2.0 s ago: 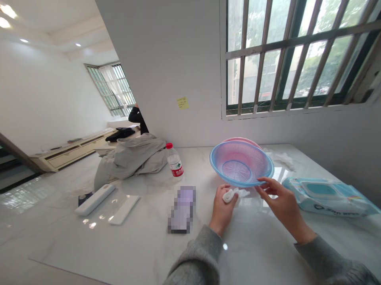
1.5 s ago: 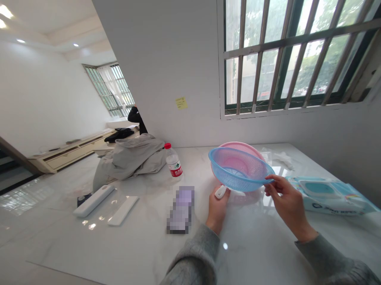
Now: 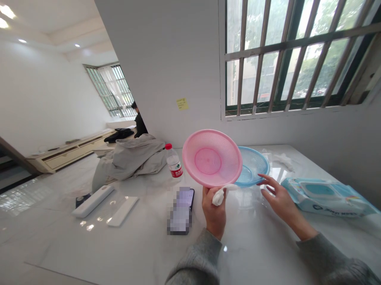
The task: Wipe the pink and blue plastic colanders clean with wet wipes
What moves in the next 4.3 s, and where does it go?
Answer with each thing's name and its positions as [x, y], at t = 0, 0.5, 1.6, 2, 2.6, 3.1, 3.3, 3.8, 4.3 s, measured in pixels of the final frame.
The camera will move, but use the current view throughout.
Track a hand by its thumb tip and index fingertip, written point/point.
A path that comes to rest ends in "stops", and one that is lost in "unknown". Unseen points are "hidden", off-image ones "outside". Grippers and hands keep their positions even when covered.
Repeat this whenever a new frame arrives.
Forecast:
pink plastic colander: [212, 159] [246, 162] [283, 153] [250, 170] [246, 169] [261, 165] [265, 164] [254, 172] [249, 176]
blue plastic colander: [251, 166] [218, 160] stops
white wet wipe: [220, 196] [241, 211] [233, 194] [229, 198] [227, 198] [232, 193] [233, 193] [233, 195] [231, 201]
left hand: [225, 189]/[225, 191] [245, 207]/[247, 203] [240, 197]/[233, 184] [234, 189]/[237, 188] [233, 190]/[235, 189] [235, 190]/[235, 189] [233, 190]/[236, 192] [234, 190]/[236, 196] [234, 189]/[232, 196]
right hand: [263, 189]/[258, 175] [268, 180]/[255, 172] [273, 181]/[279, 167] [257, 189]/[262, 174] [254, 189]/[254, 177] [259, 188]/[262, 175] [262, 186]/[266, 174] [255, 190]/[258, 176] [250, 194]/[249, 181]

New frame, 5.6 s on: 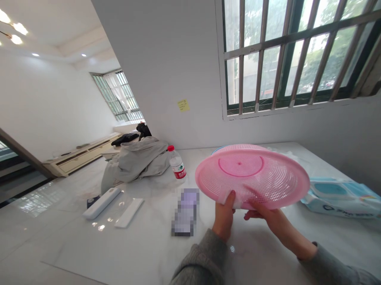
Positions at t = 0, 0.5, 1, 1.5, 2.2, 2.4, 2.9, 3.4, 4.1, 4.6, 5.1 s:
pink plastic colander: [251, 177] [246, 172] [241, 172] [243, 172] [239, 173] [245, 172] [241, 172] [241, 171] [241, 169] [244, 171] [238, 169]
white wet wipe: [229, 199] [219, 195] [219, 196] [218, 196] [218, 196] [220, 196] stops
left hand: [235, 190]/[232, 191] [230, 189]/[227, 193] [227, 189]/[226, 191] [226, 187]/[225, 191] [227, 188]/[225, 192] [229, 189]/[227, 191] [226, 187]/[224, 189] [229, 188]/[227, 188] [228, 188]/[225, 191] [225, 186]/[224, 186] [226, 187]/[223, 187]
right hand: [250, 197]/[246, 188] [260, 189]/[255, 187] [245, 205]/[251, 217] [265, 193]/[265, 188] [253, 200]/[259, 204] [268, 190]/[268, 185] [247, 201]/[253, 209] [249, 200]/[254, 207] [249, 198]/[250, 207] [261, 193]/[273, 207] [252, 198]/[252, 193]

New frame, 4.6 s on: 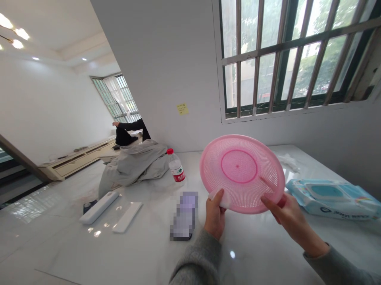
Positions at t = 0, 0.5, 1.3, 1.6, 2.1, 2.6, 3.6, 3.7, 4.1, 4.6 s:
pink plastic colander: [242, 173] [236, 172] [240, 176] [242, 175] [242, 178] [244, 177] [243, 178] [241, 180] [242, 181] [234, 179]
left hand: [224, 189]/[223, 189] [225, 190]/[223, 190] [225, 191]/[222, 190] [224, 189]/[222, 191] [226, 190]/[225, 189] [231, 193]/[229, 194] [226, 190]/[224, 194] [227, 192]/[224, 192] stops
right hand: [259, 196]/[272, 209] [251, 201]/[251, 196] [248, 207]/[250, 214] [263, 198]/[269, 203] [246, 208]/[249, 210] [249, 204]/[253, 212] [261, 199]/[255, 197] [260, 200]/[254, 200] [257, 199]/[255, 206] [246, 207]/[245, 199]

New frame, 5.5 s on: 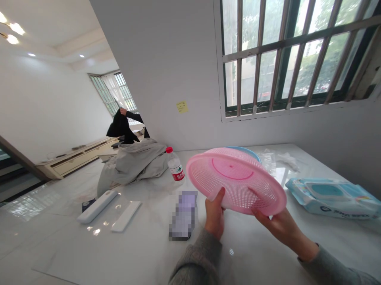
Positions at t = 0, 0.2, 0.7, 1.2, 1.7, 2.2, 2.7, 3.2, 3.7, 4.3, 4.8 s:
pink plastic colander: [236, 180] [238, 181] [229, 175] [228, 175] [239, 177] [236, 177] [246, 179] [253, 180] [243, 178] [242, 178] [236, 176]
white wet wipe: [217, 198] [213, 196] [214, 196] [215, 197] [216, 197] [222, 200] [224, 200] [221, 198] [219, 200] [216, 197] [213, 198]
left hand: [225, 188]/[223, 189] [222, 186]/[221, 191] [223, 188]/[221, 193] [224, 187]/[223, 195] [223, 188]/[222, 195] [230, 191]/[229, 194] [232, 190]/[230, 201] [229, 189]/[228, 204] [223, 187]/[224, 199] [224, 186]/[223, 200] [218, 186]/[219, 197]
right hand: [252, 208]/[249, 190] [260, 202]/[257, 193] [243, 209]/[242, 208] [245, 208]/[246, 210] [267, 202]/[268, 183] [243, 212]/[241, 216] [255, 198]/[253, 188] [281, 189]/[284, 204] [257, 197]/[259, 192] [251, 201]/[248, 191] [258, 195]/[258, 192]

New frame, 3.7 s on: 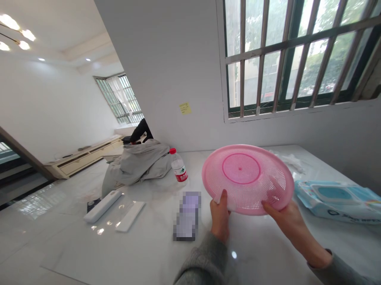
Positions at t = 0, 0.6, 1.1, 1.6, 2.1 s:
pink plastic colander: [247, 179] [246, 180] [240, 177] [246, 171] [265, 161]
white wet wipe: [223, 201] [220, 198] [217, 199] [226, 198] [227, 191]
left hand: [227, 188]/[227, 200] [228, 187]/[227, 201] [222, 187]/[223, 199] [232, 190]/[233, 201] [228, 189]/[232, 191]
right hand: [261, 199]/[264, 193] [255, 203]/[252, 192] [263, 196]/[262, 193] [262, 195]/[262, 192] [278, 187]/[276, 181]

